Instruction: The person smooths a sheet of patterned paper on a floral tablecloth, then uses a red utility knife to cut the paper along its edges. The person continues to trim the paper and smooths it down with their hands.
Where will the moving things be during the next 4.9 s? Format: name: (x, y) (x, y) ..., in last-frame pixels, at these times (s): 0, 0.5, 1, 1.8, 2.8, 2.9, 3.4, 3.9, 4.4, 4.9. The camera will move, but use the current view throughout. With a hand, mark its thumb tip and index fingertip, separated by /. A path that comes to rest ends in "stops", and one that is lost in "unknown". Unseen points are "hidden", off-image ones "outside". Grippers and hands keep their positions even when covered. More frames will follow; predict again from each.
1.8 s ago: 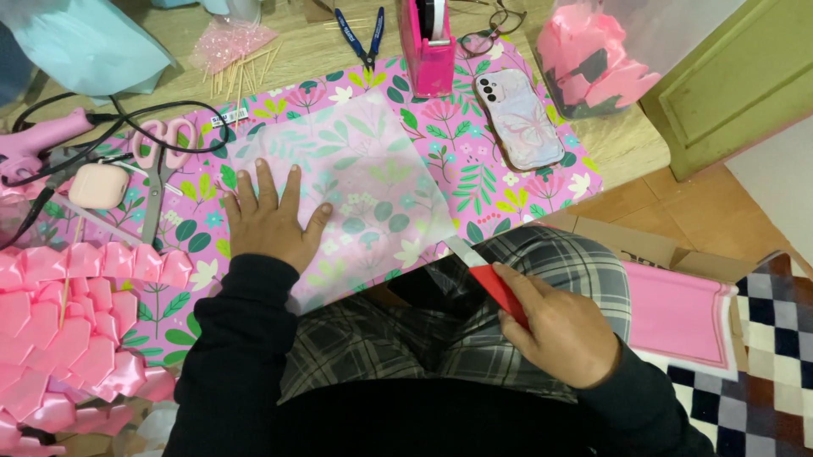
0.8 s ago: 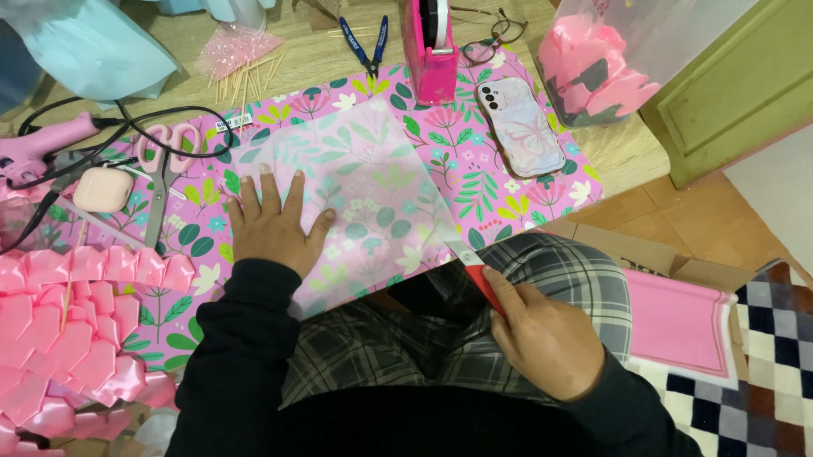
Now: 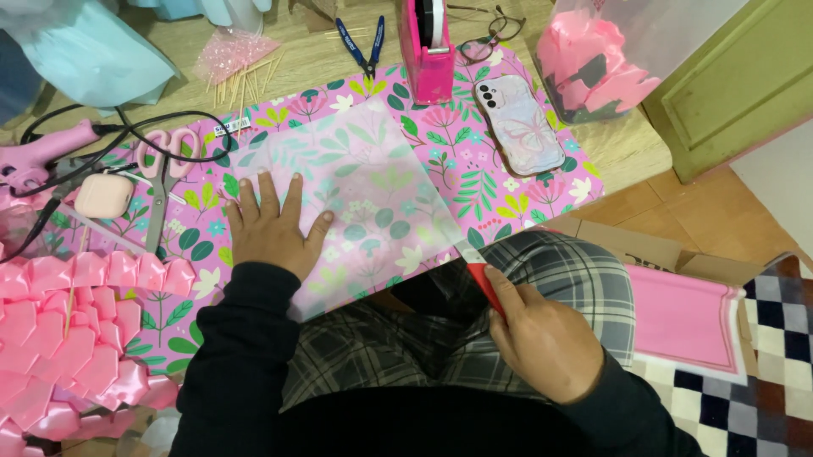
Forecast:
red utility knife: (483, 279) (473, 267) (483, 270) (478, 249) (472, 230) (477, 233) (455, 218) (463, 234) (467, 226) (467, 229)
left hand: (328, 214)/(296, 175) (327, 214)/(295, 176) (326, 216)/(294, 177) (331, 213)/(293, 179) (333, 213)/(294, 178) (334, 213)/(295, 178) (334, 212)/(295, 178) (341, 218)/(295, 178) (360, 232)/(296, 179) (359, 231)/(296, 179)
right hand: (491, 317)/(492, 268) (482, 301)/(482, 256) (493, 302)/(493, 263) (484, 281)/(483, 258) (488, 256)/(490, 236) (494, 257)/(494, 239) (472, 242)/(471, 219) (480, 256)/(479, 234) (484, 249)/(483, 228) (487, 254)/(487, 232)

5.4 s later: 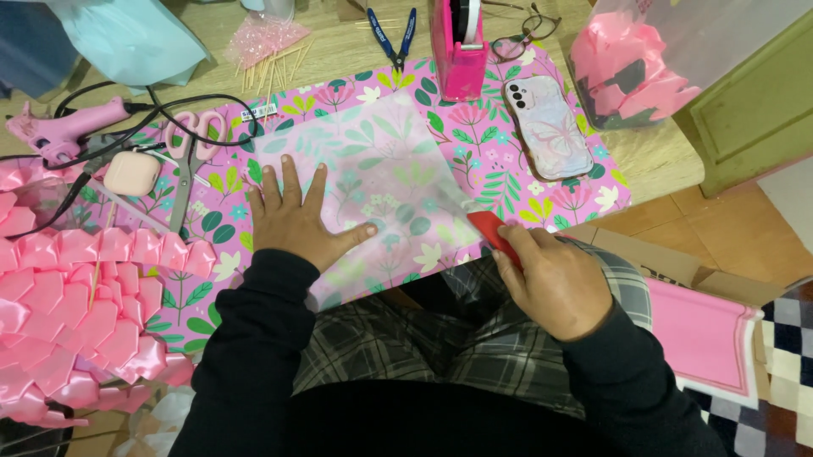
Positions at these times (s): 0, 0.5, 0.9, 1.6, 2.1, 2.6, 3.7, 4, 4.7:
red utility knife: (489, 228) (480, 221) (480, 222) (480, 187) (533, 197) (533, 197) (533, 197) (515, 192) (494, 191)
translucent white paper sheet: (368, 196) (367, 196) (367, 196) (366, 196) (391, 174) (391, 174) (421, 163) (385, 180) (361, 185)
left hand: (380, 224)/(319, 169) (378, 226)/(319, 169) (380, 225)/(319, 169) (353, 200)/(301, 156) (471, 257)/(435, 175) (725, 387)/(751, 263) (444, 198)/(418, 155) (421, 224)/(387, 166) (427, 224)/(423, 227)
right hand: (500, 254)/(502, 230) (486, 249)/(491, 226) (485, 252)/(492, 229) (480, 203)/(485, 183) (528, 246)/(562, 195) (790, 325)/outside (574, 247)/(602, 196) (517, 227)/(520, 189) (500, 222)/(497, 193)

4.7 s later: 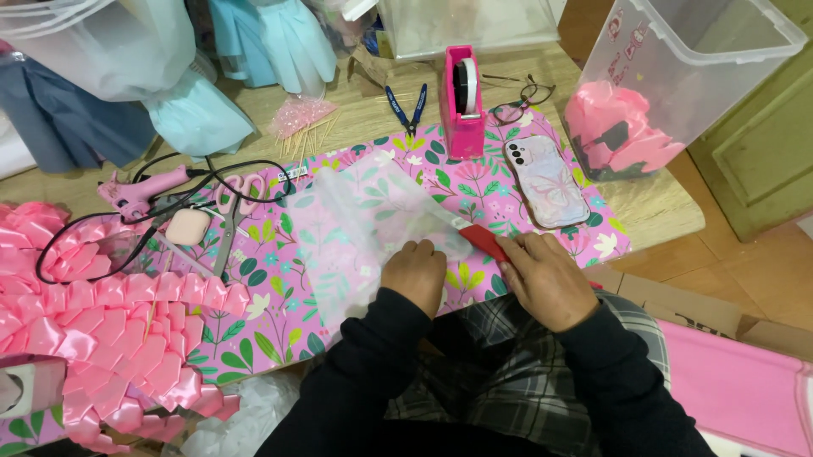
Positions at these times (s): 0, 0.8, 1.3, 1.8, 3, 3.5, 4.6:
red utility knife: (483, 240) (498, 282) (492, 276) (479, 260) (479, 247) (472, 235) (465, 214)
translucent white paper sheet: (375, 234) (377, 241) (380, 240) (381, 239) (390, 243) stops
left hand: (437, 269)/(433, 271) (449, 286)/(435, 261) (413, 275)/(381, 228) (417, 278)/(386, 230) (391, 261)/(376, 229) (395, 261)/(375, 223) (394, 263)/(375, 221)
right hand: (502, 266)/(498, 240) (522, 316)/(519, 281) (515, 309)/(518, 274) (501, 294)/(505, 266) (500, 280)/(499, 258) (493, 270)/(491, 246) (492, 250)/(490, 230)

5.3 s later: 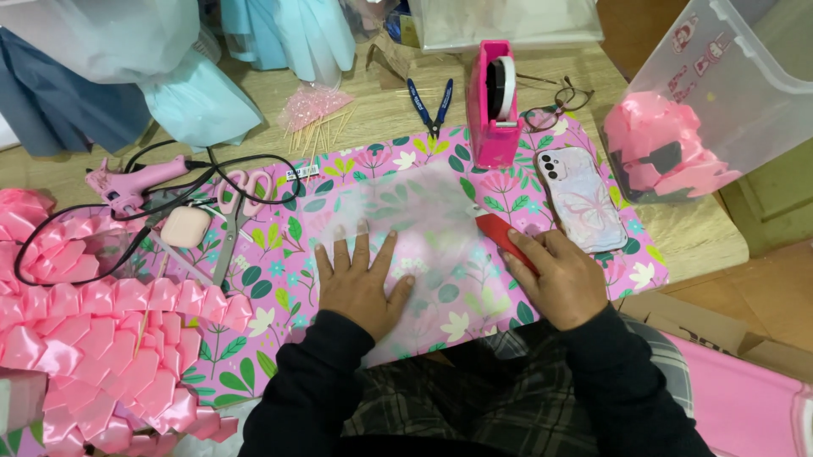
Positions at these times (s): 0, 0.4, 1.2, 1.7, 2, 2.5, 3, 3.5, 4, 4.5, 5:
red utility knife: (499, 234) (492, 225) (486, 211) (492, 206) (481, 201) (486, 210) (491, 204) (484, 199) (500, 192) (516, 172) (458, 207)
right hand: (513, 257)/(510, 234) (502, 246)/(501, 224) (493, 231)/(491, 211) (504, 227)/(503, 207) (493, 223)/(492, 202) (497, 233)/(496, 211) (505, 227)/(504, 204) (495, 220)/(493, 196) (515, 217)/(514, 194) (534, 210)/(534, 188) (476, 235)/(476, 209)

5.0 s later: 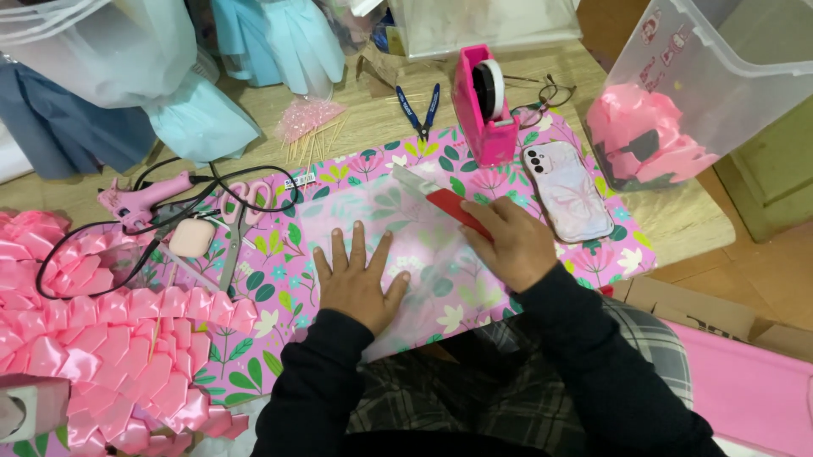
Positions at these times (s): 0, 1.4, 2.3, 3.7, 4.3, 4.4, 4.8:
right hand: (468, 231)/(467, 206) (511, 105)/(518, 118) (510, 127)/(513, 129) (505, 124)/(504, 129) (503, 118)/(502, 123) (501, 117)/(499, 124) (484, 135)/(485, 145)

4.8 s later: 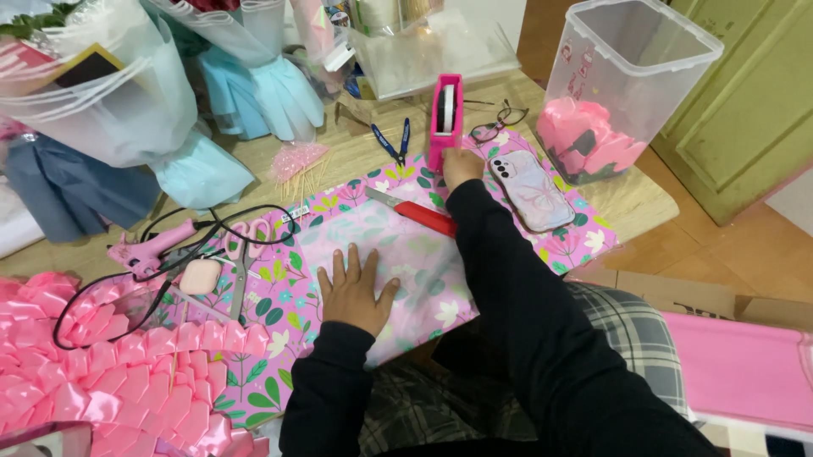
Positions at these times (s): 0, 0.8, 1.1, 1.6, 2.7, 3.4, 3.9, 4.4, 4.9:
translucent white paper sheet: (387, 273) (384, 266) (385, 264) (402, 259) (396, 256) stops
pink tape dispenser: (446, 123) (438, 142) stops
small piece of clear tape: hidden (532, 296) (517, 307) (506, 292) (475, 283) stops
left hand: (399, 277)/(374, 251) (450, 315)/(448, 289) (460, 312)/(456, 289) (454, 291)/(451, 284) (435, 285)/(445, 265) (455, 294)/(457, 285) (455, 293)/(457, 274) (455, 291)/(461, 279) (462, 295)/(460, 273)
right hand: (445, 151)/(449, 160) (533, 300)/(528, 287) (519, 311)/(522, 260) (505, 296)/(512, 260) (477, 285)/(488, 262) (480, 287)/(492, 264) (479, 287)/(495, 274) stops

